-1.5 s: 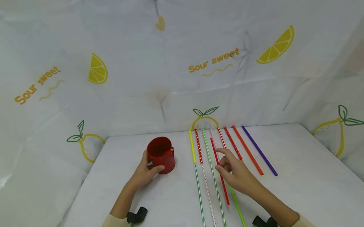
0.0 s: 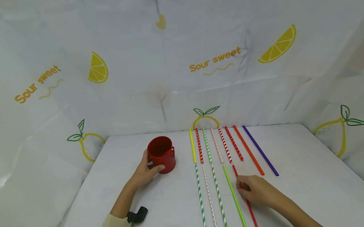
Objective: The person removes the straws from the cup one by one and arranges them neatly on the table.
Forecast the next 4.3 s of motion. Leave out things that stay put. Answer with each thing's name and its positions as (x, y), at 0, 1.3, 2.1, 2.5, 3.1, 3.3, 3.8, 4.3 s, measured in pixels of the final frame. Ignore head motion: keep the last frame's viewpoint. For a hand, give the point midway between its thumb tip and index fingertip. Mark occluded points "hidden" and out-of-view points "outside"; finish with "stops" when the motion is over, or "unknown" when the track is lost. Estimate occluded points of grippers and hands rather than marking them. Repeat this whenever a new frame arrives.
red straw with white pattern: (172, 151) (172, 151) (172, 151) (172, 151) (168, 152) (167, 152) (164, 153) (165, 149)
right hand: (243, 193) (241, 190) (222, 168) (199, 156) (171, 154) (168, 156) (165, 156) (165, 153)

